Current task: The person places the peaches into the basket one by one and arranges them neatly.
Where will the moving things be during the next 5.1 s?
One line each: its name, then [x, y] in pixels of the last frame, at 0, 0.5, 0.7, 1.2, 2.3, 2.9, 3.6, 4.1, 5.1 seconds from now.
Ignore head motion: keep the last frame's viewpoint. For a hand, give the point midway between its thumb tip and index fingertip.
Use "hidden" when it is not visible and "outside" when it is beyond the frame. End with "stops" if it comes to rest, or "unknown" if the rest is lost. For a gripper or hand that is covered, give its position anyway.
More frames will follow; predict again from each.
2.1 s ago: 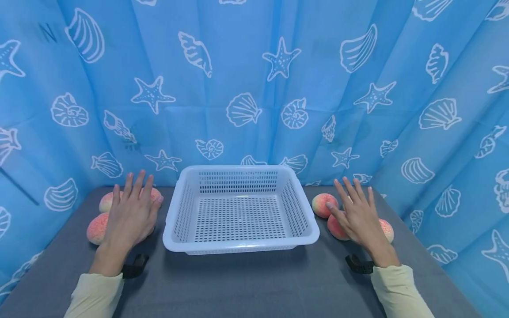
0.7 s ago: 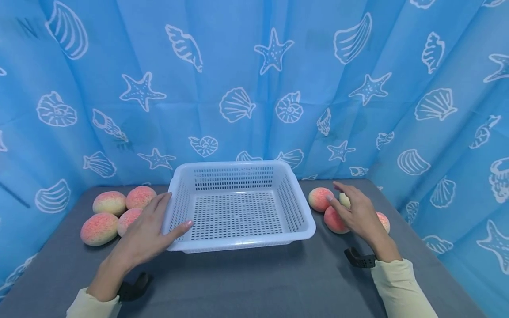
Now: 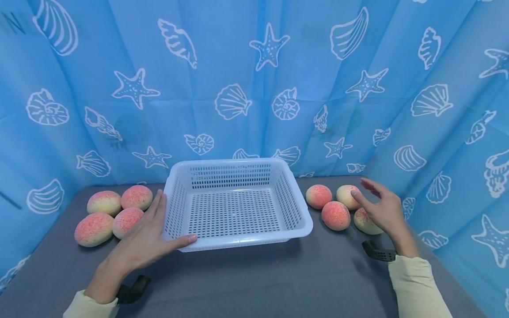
pink and yellow peach: [368, 221] [368, 221] [370, 219] [369, 218] [373, 213] [376, 199] [355, 195] [345, 197] [327, 203]
right hand: [363, 185] [372, 200] [371, 204] [367, 212] [371, 212] [373, 196] [351, 193] [339, 195] [321, 202]

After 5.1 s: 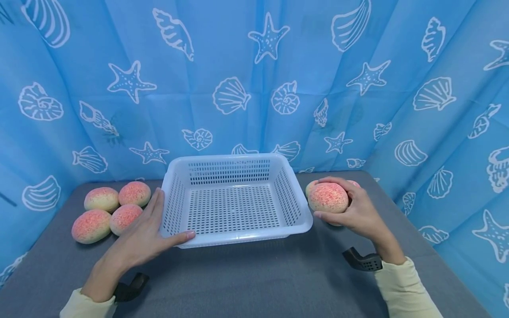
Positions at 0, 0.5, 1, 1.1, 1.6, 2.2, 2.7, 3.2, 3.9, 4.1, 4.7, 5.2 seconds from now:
pink and yellow peach: [328, 200] [316, 201] [303, 190] [300, 187] [278, 175] [251, 158] [228, 151] [212, 153] [200, 167] [198, 170] [196, 176] [192, 182]
right hand: [322, 198] [310, 201] [297, 192] [294, 190] [273, 177] [246, 162] [224, 153] [207, 156] [196, 168] [194, 172] [191, 180] [189, 186]

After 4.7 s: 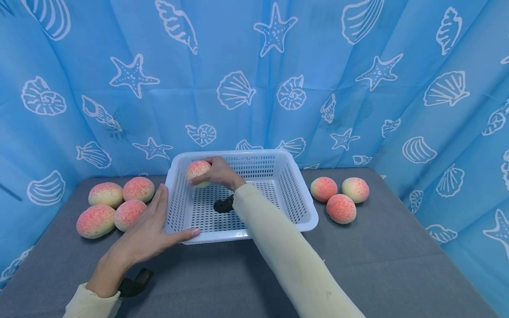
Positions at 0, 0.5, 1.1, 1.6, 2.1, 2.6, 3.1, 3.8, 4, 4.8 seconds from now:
pink and yellow peach: [200, 173] [196, 179] [197, 183] [198, 186] stops
right hand: [195, 177] [193, 182] [194, 187] [194, 185] [199, 184] [204, 183] [201, 183] [206, 168] [211, 163] [235, 161]

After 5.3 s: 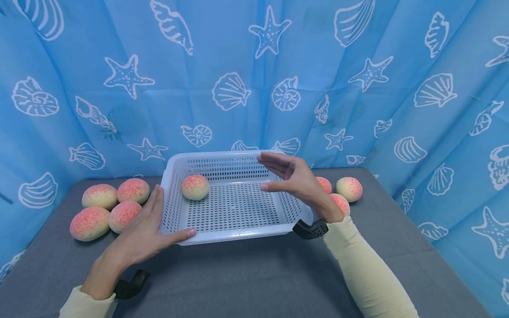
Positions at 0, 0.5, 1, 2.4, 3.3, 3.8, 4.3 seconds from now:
right hand: [266, 171] [310, 179] [337, 178] [377, 186] [365, 191] [360, 187] [358, 187]

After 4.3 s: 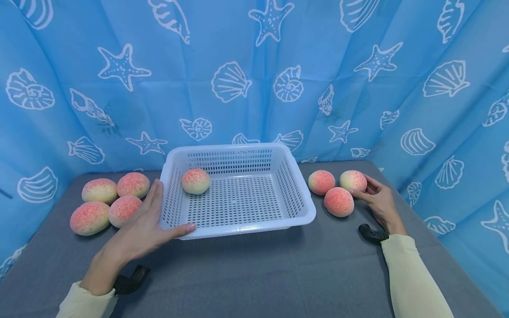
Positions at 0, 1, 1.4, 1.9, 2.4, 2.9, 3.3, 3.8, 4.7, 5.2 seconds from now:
pink and pale yellow peach: [353, 182] [355, 183] [361, 178] [371, 166] [349, 159] [302, 174] [286, 187] [285, 189] [271, 140] [240, 130]
right hand: [362, 181] [363, 181] [370, 178] [376, 165] [355, 160] [309, 176] [292, 187] [291, 189] [277, 142] [246, 131]

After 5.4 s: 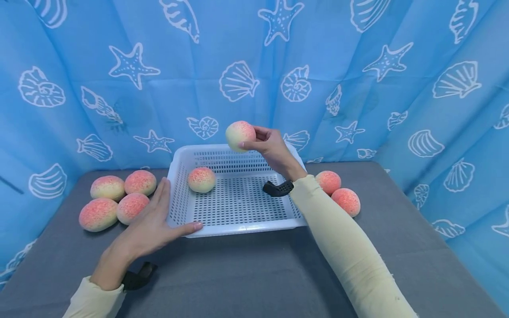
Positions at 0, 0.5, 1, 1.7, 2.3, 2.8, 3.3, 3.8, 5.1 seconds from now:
pink and pale yellow peach: [240, 136] [234, 157] [233, 168] [228, 175] stops
right hand: [246, 136] [236, 157] [235, 169] [231, 174] [231, 178] [231, 176] [232, 174] [232, 173] [242, 150]

